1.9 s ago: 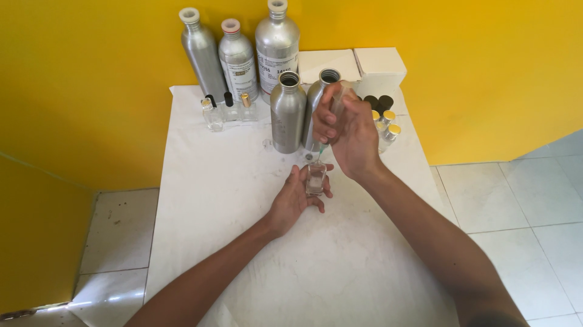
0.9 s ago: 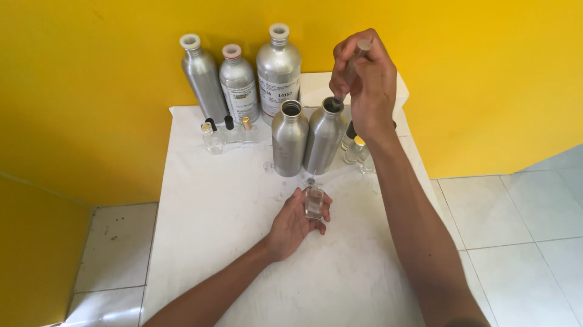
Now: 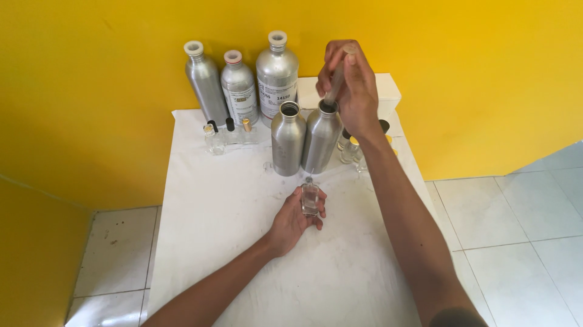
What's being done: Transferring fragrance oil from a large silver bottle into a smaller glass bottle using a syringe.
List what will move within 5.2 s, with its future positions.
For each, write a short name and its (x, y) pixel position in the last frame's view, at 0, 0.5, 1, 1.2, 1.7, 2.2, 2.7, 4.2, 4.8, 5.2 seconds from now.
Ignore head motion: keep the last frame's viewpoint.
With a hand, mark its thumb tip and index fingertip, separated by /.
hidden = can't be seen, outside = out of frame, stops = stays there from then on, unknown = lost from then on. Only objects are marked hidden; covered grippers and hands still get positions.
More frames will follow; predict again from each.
clear plastic syringe: (338, 80) (343, 77) (342, 80) (341, 80) (342, 78) (346, 73) (350, 75) (429, 67) (359, 143) (357, 149)
right hand: (348, 57)/(333, 68) (355, 54)/(332, 48) (353, 58)/(336, 65) (352, 60)/(334, 64) (354, 57)/(333, 60) (360, 49)/(335, 49) (363, 50)/(339, 48) (490, 48)/(451, 24) (403, 109)/(358, 144) (397, 111)/(364, 150)

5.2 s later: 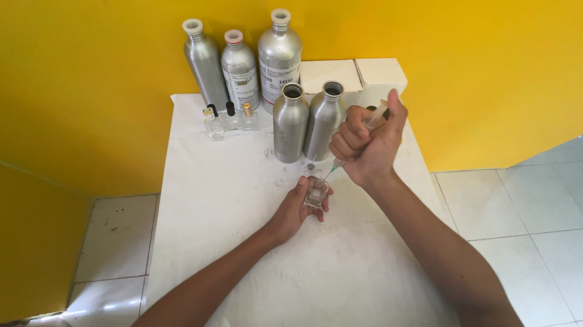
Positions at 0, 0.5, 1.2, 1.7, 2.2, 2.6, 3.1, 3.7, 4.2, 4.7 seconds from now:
clear plastic syringe: (362, 134) (358, 136) (358, 140) (350, 142) (341, 136) (333, 138) (323, 136) (322, 147) (391, 54) (353, 48)
small rectangular glass bottle: (316, 193) (317, 194) (316, 194) (318, 195) (318, 193) (317, 194) (316, 191) (314, 198) (333, 192) (322, 182)
left hand: (299, 173)/(329, 191) (301, 174)/(329, 192) (304, 176)/(328, 193) (307, 176)/(331, 193) (306, 175)/(329, 190) (305, 176)/(330, 191) (307, 176)/(327, 188) (307, 177)/(327, 191) (338, 178)/(344, 197) (323, 169)/(333, 186)
right hand: (403, 94)/(369, 134) (382, 103)/(361, 138) (377, 109)/(363, 138) (364, 112)/(353, 141) (354, 102)/(342, 131) (349, 117)/(330, 132) (325, 117)/(317, 130) (328, 131)/(309, 146) (414, 35)/(380, 19) (366, 21)/(351, 4)

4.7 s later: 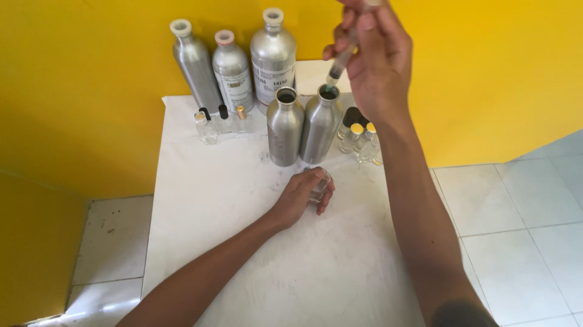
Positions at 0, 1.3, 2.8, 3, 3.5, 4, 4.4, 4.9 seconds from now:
clear plastic syringe: (348, 50) (338, 72) (338, 62) (338, 62) (346, 58) (368, 50) (378, 71) (347, 123)
left hand: (320, 172)/(330, 190) (319, 168)/(329, 188) (316, 166)/(329, 187) (316, 165)/(329, 187) (316, 166)/(329, 187) (318, 167)/(330, 189) (309, 163)/(328, 188) (307, 167)/(327, 191)
right hand: (362, 21)/(346, 3) (346, 53)/(328, 57) (347, 40)/(319, 42) (349, 39)/(322, 36) (361, 35)/(333, 30) (392, 29)/(384, 19) (365, 72)/(373, 29) (386, 105)/(349, 142)

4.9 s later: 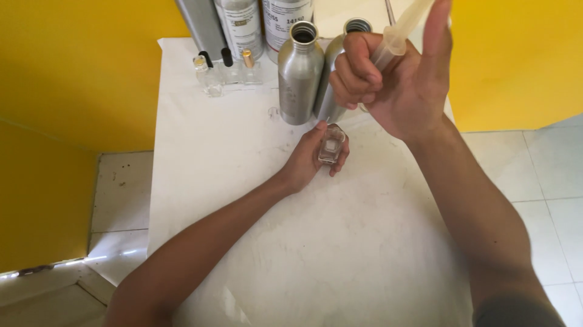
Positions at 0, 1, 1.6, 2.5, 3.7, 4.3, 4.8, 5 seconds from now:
clear plastic syringe: (386, 51) (402, 64) (394, 69) (389, 72) outside outside outside outside
left hand: (322, 119)/(344, 148) (320, 115)/(345, 145) (323, 115)/(345, 144) (329, 120)/(345, 144) (327, 133)/(344, 150) (331, 136)/(347, 153) stops
right hand: (454, 16)/(383, 81) (459, 20)/(413, 78) (438, 29)/(404, 77) (420, 30)/(395, 79) outside outside outside outside

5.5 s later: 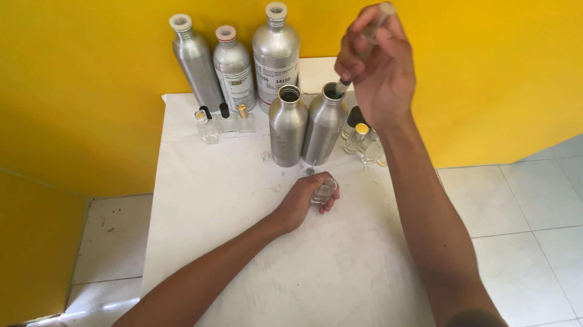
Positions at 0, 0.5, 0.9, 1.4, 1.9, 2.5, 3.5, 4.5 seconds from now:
clear plastic syringe: (365, 48) (397, 103) (380, 121) (363, 136) (364, 141) (376, 167) (361, 158) (248, 30)
small rectangular glass bottle: (323, 190) (319, 190) (319, 190) (320, 191) (327, 186) (308, 210) hidden (313, 205)
left hand: (322, 178)/(334, 197) (317, 176)/(331, 194) (318, 174)/(333, 195) (317, 172)/(334, 195) (327, 193)/(331, 189) (320, 220)/(305, 203) (370, 185)/(370, 130) (230, 5)/outside
right hand: (380, 34)/(361, 30) (445, 59)/(427, 101) (411, 85)/(402, 120) (380, 104)/(381, 129) (380, 109)/(380, 133) (400, 159)/(380, 145) (337, 169)/(382, 140) (312, 223)/(301, 193)

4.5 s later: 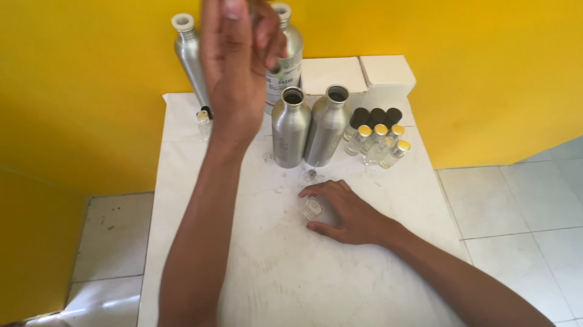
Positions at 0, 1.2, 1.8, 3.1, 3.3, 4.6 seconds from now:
clear plastic syringe: (258, 38) (294, 67) (296, 71) (296, 68) (296, 68) (285, 60)
left hand: (241, 13)/outside (296, 45)/(315, 49) (302, 50)/(327, 49) (297, 43)/(309, 61) (299, 42)/(309, 60) (280, 32)/(296, 47)

